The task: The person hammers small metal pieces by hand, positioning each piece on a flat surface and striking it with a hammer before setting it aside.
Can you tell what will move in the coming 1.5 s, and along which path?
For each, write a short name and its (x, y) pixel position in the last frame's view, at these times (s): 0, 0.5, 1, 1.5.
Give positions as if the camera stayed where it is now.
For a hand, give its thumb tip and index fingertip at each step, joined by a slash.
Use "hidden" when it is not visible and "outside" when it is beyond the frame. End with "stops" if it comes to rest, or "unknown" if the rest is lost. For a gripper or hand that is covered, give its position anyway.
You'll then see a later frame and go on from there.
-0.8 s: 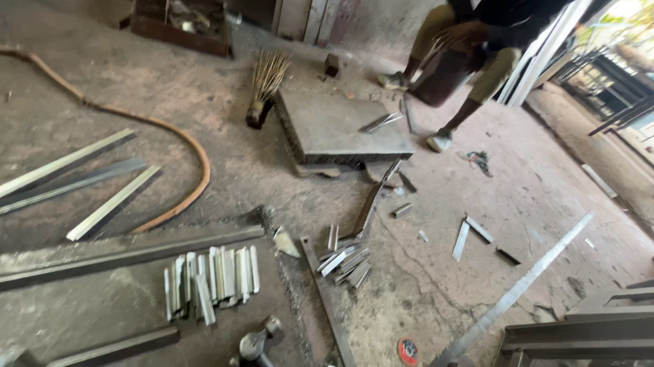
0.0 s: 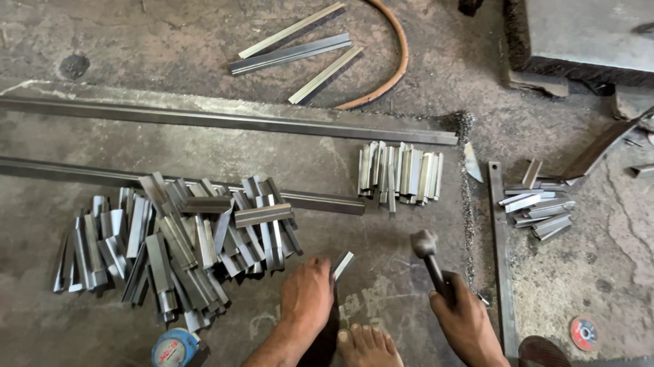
ball-peen hammer: (432, 263) (373, 270) (402, 266) (402, 267)
short silver metal piece: (342, 266) (336, 271) (337, 266) (278, 223)
left hand: (329, 275)/(323, 268) (324, 272)/(319, 270) (325, 276)/(320, 270) (281, 240)/(264, 225)
right hand: (432, 295)/(439, 279) (382, 299)/(386, 282) (405, 297)/(415, 276) (404, 295)/(418, 264)

